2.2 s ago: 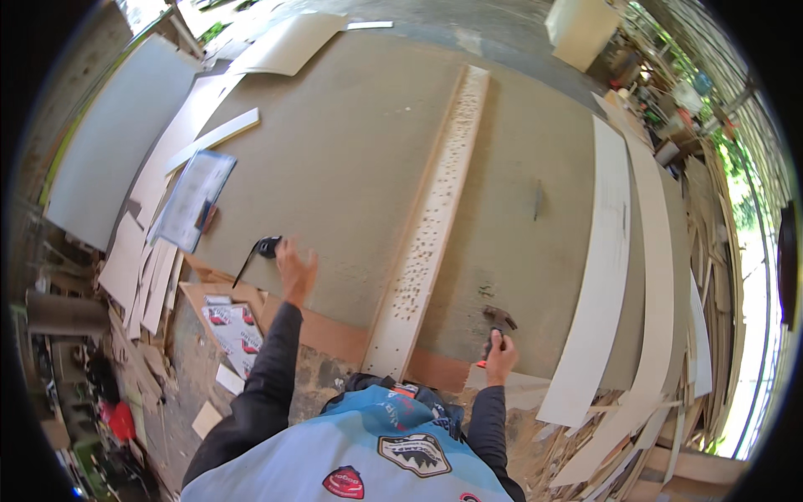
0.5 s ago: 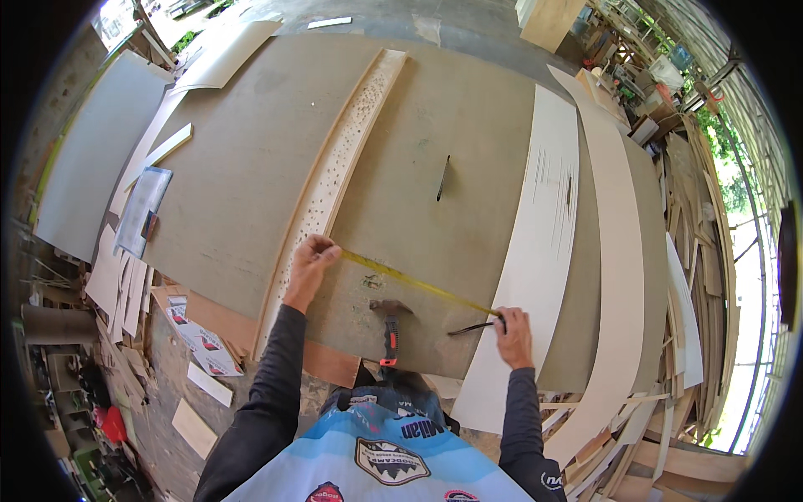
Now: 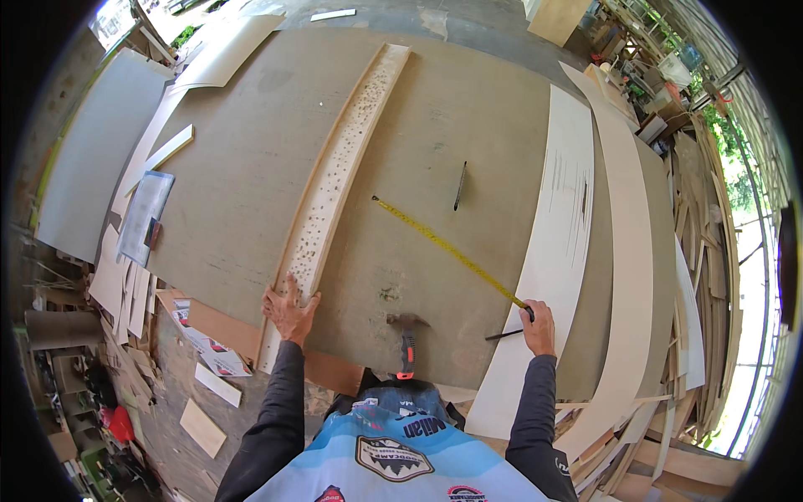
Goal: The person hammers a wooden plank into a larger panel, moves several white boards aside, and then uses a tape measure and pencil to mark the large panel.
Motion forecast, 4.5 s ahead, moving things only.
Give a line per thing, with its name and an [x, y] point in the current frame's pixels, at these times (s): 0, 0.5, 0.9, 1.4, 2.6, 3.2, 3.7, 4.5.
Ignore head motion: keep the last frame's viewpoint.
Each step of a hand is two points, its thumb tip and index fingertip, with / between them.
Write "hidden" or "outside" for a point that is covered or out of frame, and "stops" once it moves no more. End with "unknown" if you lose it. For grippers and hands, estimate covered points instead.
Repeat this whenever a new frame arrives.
long wooden plank with holes: [326, 191] [256, 172] [252, 170] [261, 174] [276, 145] [276, 145] [267, 159] [261, 156]
black and yellow tape measure: [529, 312] [499, 280] [481, 252] [478, 241] [496, 216] [506, 218] [506, 218] [497, 215]
left hand: [315, 298]/[288, 274] [241, 272]/[221, 252] [240, 273]/[219, 251] [248, 275]/[228, 252] [313, 172]/[320, 168] [287, 185]/[277, 160] [238, 285]/[202, 264] [231, 280]/[200, 262]
right hand: [524, 311]/[527, 304] [493, 281]/[496, 274] [476, 255]/[479, 249] [473, 244]/[477, 238] [491, 222]/[492, 215] [499, 221]/[499, 218] [499, 223]/[498, 218] [490, 219]/[490, 214]

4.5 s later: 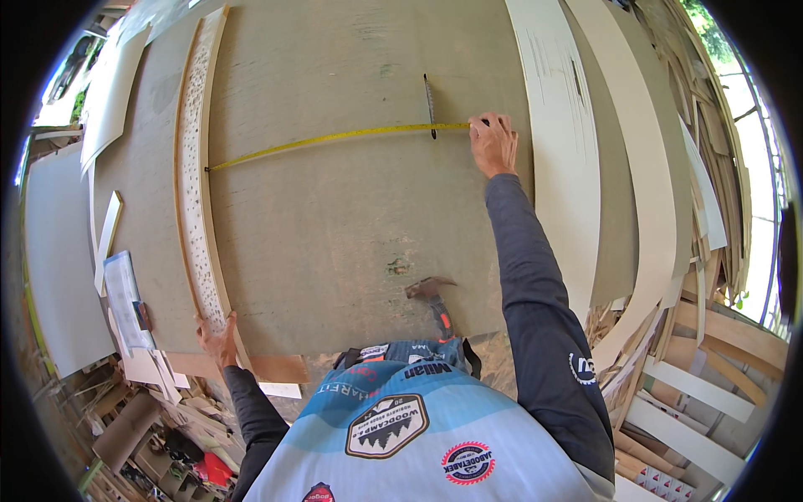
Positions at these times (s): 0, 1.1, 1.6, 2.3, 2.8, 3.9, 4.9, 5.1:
long wooden plank with holes: [191, 178] [186, 182] [188, 184] [224, 193] [229, 210] [218, 225] [161, 221] [159, 220]
black and yellow tape measure: [483, 125] [472, 125] [478, 125] [524, 146] [538, 149] [572, 170] [540, 213] [541, 217]
left hand: [232, 316]/[196, 316] [225, 315]/[190, 315] [230, 318]/[195, 317] [271, 315]/[226, 314] [279, 317]/[229, 317] [262, 311]/[226, 302] [198, 312]/[174, 307] [196, 313]/[172, 307]
right hand: [476, 130]/[474, 125] [463, 129]/[464, 124] [472, 128]/[470, 122] [519, 145]/[517, 139] [533, 148]/[532, 142] [567, 166]/[569, 161] [537, 209]/[537, 204] [537, 214]/[537, 209]

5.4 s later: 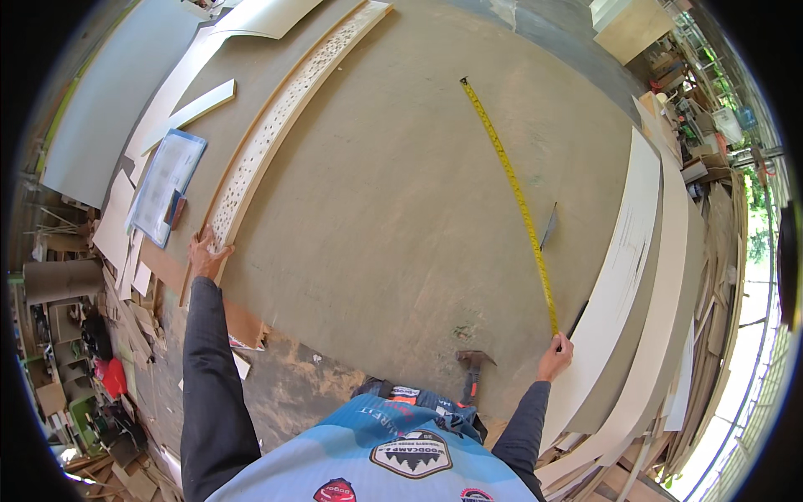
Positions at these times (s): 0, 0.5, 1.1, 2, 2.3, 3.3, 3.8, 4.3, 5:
long wooden plank with holes: [263, 138] [291, 158] [337, 180] [340, 149] [330, 143] [314, 139] stops
black and yellow tape measure: [560, 343] [560, 325] [568, 320] [581, 269] [574, 265] [564, 259] stops
left hand: [230, 250]/[210, 224] [262, 264]/[237, 237] [309, 286]/[277, 259] [292, 283]/[270, 252] [282, 277]/[261, 247] [267, 270]/[249, 239] stops
right hand: [558, 338]/[559, 334] [559, 320]/[561, 316] [566, 315]/[566, 312] [575, 265]/[573, 264] [568, 262]/[567, 259] [557, 258]/[557, 255] stops

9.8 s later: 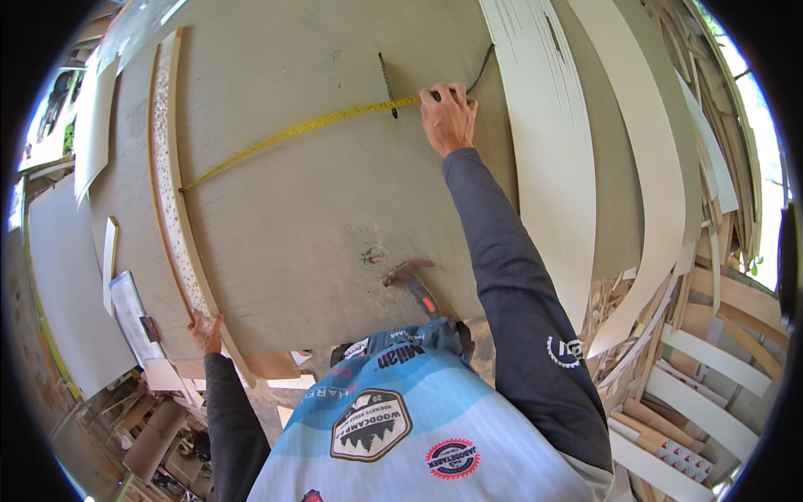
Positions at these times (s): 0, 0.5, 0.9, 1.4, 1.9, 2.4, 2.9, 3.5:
long wooden plank with holes: [168, 202] [174, 206] [178, 228] stops
black and yellow tape measure: [437, 97] [439, 98] [464, 128] [375, 217] [198, 322] [175, 319] stops
claw hammer with black and orange handle: [417, 287] [417, 287] [417, 287] [417, 287] [417, 287] [417, 287] [448, 269] [222, 259]
left hand: [220, 318]/[195, 309] [226, 314]/[201, 306] [230, 309]/[202, 304] [232, 303]/[201, 291] [233, 293]/[201, 284] [240, 302]/[206, 288] [191, 246]/[169, 239] [188, 230]/[169, 223]
right hand: [428, 105]/[427, 98] [430, 104]/[428, 96] [458, 129]/[456, 124] [369, 212]/[374, 203] [199, 338]/[189, 328] [184, 319]/[175, 311] [457, 287]/[484, 278] [234, 271]/[255, 254]

